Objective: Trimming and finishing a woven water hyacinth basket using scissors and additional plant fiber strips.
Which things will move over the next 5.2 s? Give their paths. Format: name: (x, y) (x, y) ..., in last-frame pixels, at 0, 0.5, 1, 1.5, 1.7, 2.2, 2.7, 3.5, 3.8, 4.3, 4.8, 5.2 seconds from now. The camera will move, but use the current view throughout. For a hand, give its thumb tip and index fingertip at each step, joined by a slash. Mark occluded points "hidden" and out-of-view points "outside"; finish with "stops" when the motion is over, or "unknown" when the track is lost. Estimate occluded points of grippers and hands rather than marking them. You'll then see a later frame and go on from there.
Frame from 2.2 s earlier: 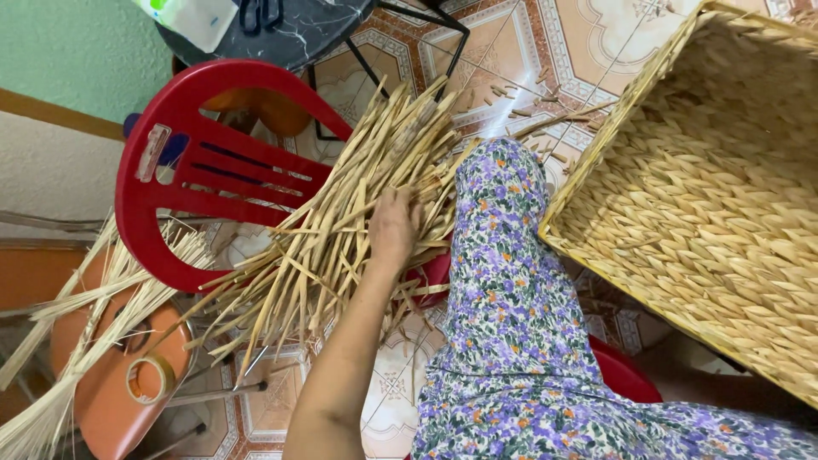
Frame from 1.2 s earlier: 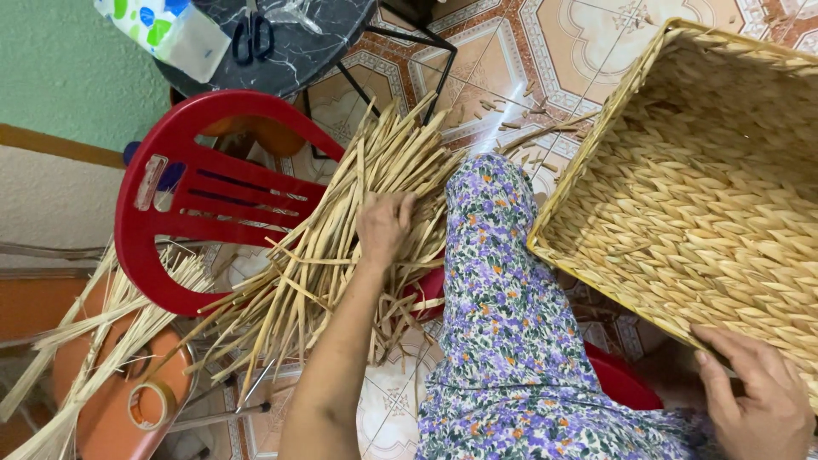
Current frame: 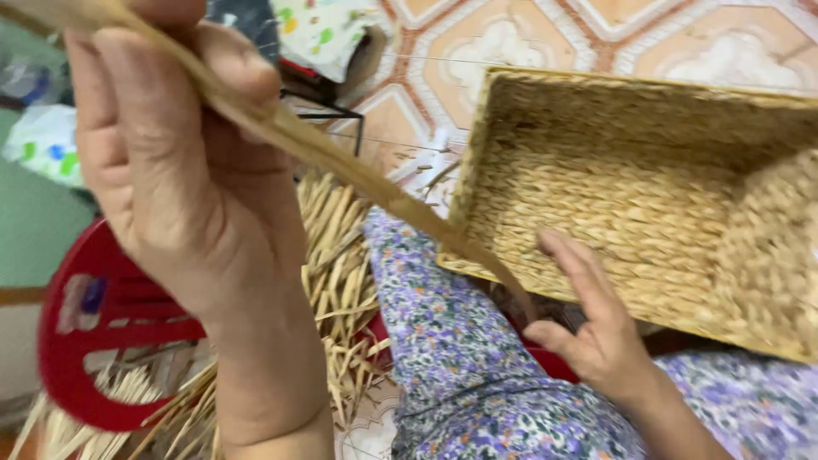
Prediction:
long dried water hyacinth strip: (300, 141) (521, 180) (551, 222) (530, 230) (531, 238) (376, 164) (616, 305) (641, 319) (641, 334) (639, 332) (637, 320) (669, 350)
metal scissors with brass-toned handles: hidden outside outside (741, 450) (733, 399) hidden hidden outside (793, 429) (767, 414) outside outside
left hand: (93, 32)/(153, 12) (459, 116)/(471, 128) (485, 185)/(493, 183) (454, 198)/(464, 190) (454, 203)/(465, 198) (367, 156)/(382, 159) (618, 303)/(630, 313) (646, 314)/(646, 329) (649, 326)/(648, 341) (648, 327)/(642, 344) (644, 325)/(650, 320) (682, 350)/(692, 351)
right hand: (516, 316)/(540, 236) outside outside outside/(696, 432) (724, 422)/(688, 386) unknown

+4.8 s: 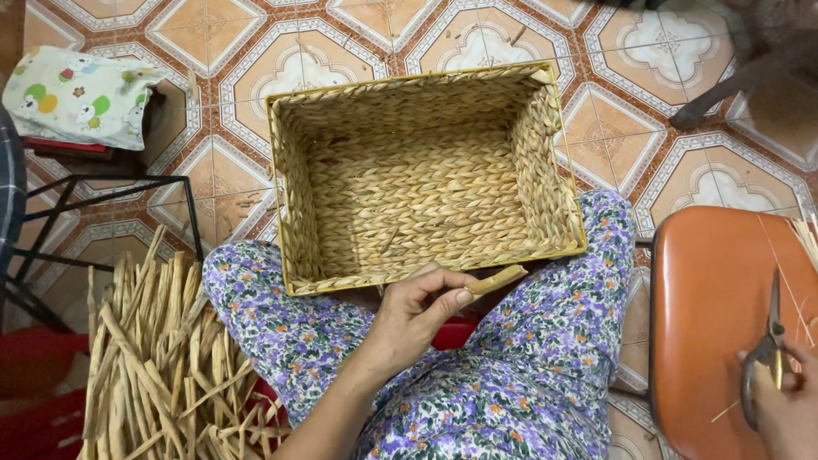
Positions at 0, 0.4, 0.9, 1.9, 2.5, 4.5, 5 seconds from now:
long dried water hyacinth strip: (463, 293) (496, 305) (511, 285) (461, 303) (463, 282) hidden hidden
left hand: (467, 295)/(474, 287) (502, 302)/(514, 298) (524, 300)/(518, 285) (513, 293)/(504, 288) (500, 272)/(497, 266) unknown
right hand: (746, 364)/(772, 347) (646, 323)/(637, 297) (551, 279)/(553, 261) (526, 276)/(526, 269) (516, 274)/(512, 256) unknown

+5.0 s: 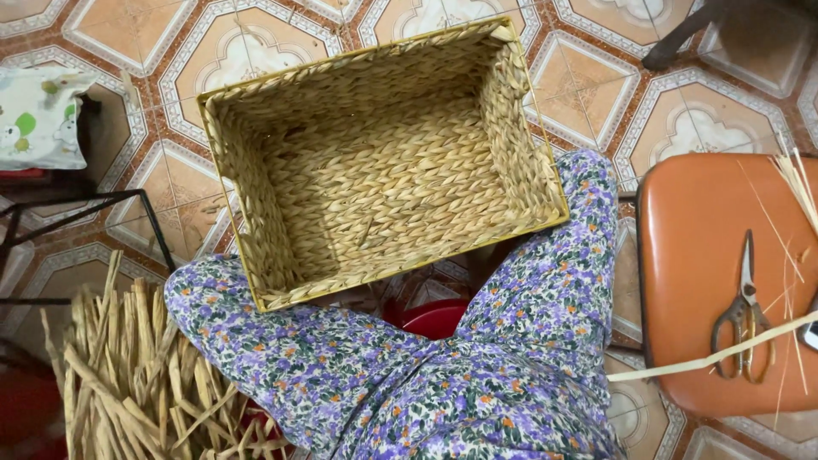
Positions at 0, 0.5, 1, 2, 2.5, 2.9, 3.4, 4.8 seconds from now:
rectangular woven water hyacinth basket: (383, 164) (383, 164) (383, 164) (383, 164) (387, 192) (400, 184) (435, 163) (411, 164)
long dried water hyacinth strip: hidden (663, 392) (419, 277) (405, 362) (447, 347) (482, 323) (531, 292) (573, 208)

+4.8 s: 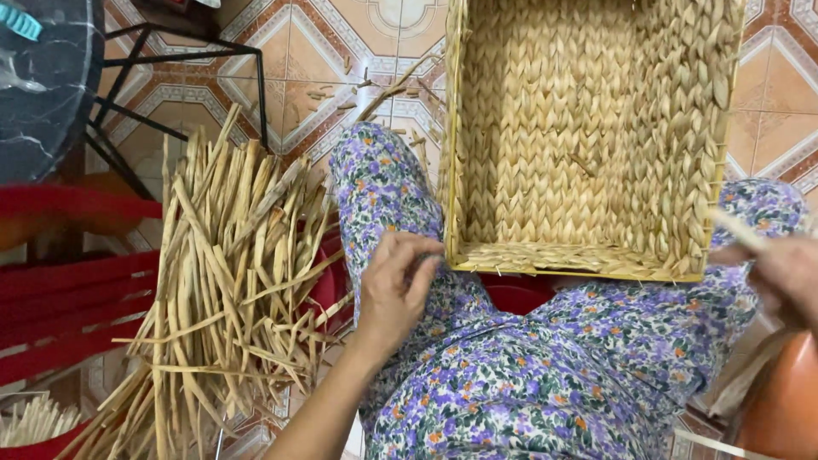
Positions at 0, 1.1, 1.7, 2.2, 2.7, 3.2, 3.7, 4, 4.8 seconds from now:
rectangular woven water hyacinth basket: (585, 115) (581, 122) (583, 124) (580, 125) (581, 126) (576, 122) (582, 127) (581, 128) (589, 134)
long dried water hyacinth strip: (760, 245) (495, 289) (495, 287) (498, 291) (491, 290) (486, 281) (476, 277) (480, 272) (501, 306)
left hand: (434, 255)/(432, 239) (449, 266)/(446, 254) (442, 265)/(440, 254) (452, 268)/(449, 254) (450, 265)/(446, 245) (452, 263)/(449, 250) (445, 260)/(451, 248) (444, 264)/(458, 246) (463, 251)/(464, 246)
right hand: (747, 286)/(707, 290) (491, 289)/(479, 299) (489, 283)/(475, 290) (489, 282)/(472, 283) (487, 283)/(470, 284) (487, 284)/(469, 281) (479, 279)/(460, 279) (485, 274)/(464, 276) (480, 269)/(469, 274)

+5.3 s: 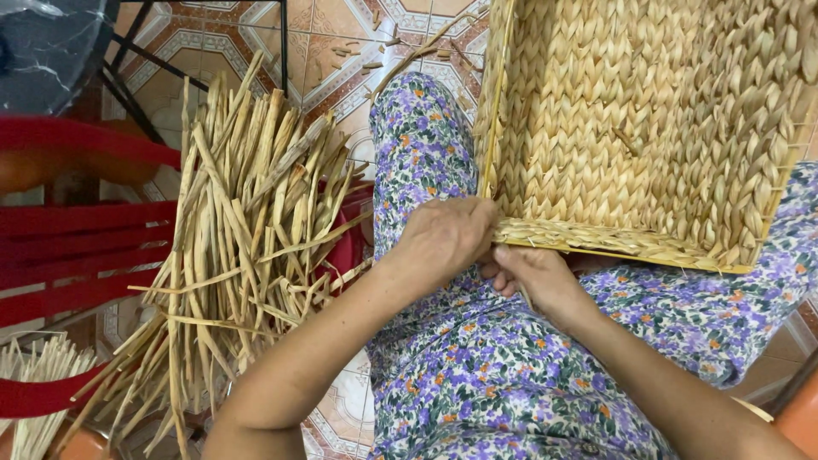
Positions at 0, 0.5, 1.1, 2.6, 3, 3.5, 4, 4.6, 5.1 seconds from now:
rectangular woven water hyacinth basket: (639, 109) (633, 105) (620, 106) (624, 100) (623, 106) (621, 109) (627, 98) (621, 103) (622, 103)
long dried water hyacinth strip: (525, 298) (480, 234) (536, 298) (550, 312) (546, 316) (540, 316) (519, 317) (554, 366) (534, 80)
left hand: (488, 228)/(480, 223) (461, 225)/(459, 218) (455, 235)/(461, 226) (454, 230)/(453, 211) (453, 220)/(460, 208) (454, 215)/(457, 222) (435, 240)/(439, 241) (465, 245)/(472, 230) (473, 245)/(473, 235)
right hand: (501, 257)/(493, 262) (488, 229)/(490, 222) (487, 230)/(487, 223) (496, 284)/(495, 272) (488, 292)/(485, 277) (486, 287)/(483, 258) (474, 297)/(473, 275) (454, 359)/(459, 330) (594, 146)/(555, 142)

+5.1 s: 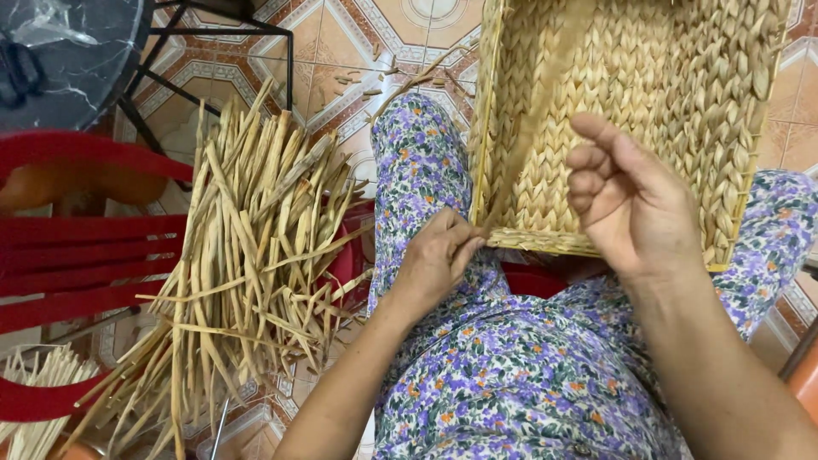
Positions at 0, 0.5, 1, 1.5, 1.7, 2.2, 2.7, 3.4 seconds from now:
rectangular woven water hyacinth basket: (624, 112) (631, 111) (632, 108) (632, 112) (632, 109) (640, 109) stops
long dried water hyacinth strip: (543, 89) (502, 139) (539, 97) (585, 99) (578, 125) (529, 164) (504, 160) (517, 162)
right hand: (600, 150)/(564, 145) (498, 183)/(496, 170) (541, 156)/(516, 139) (608, 48)/(609, 56) (585, 107)/(563, 122) (514, 199)/(509, 198) (492, 213)/(499, 204) (495, 224)/(496, 213)

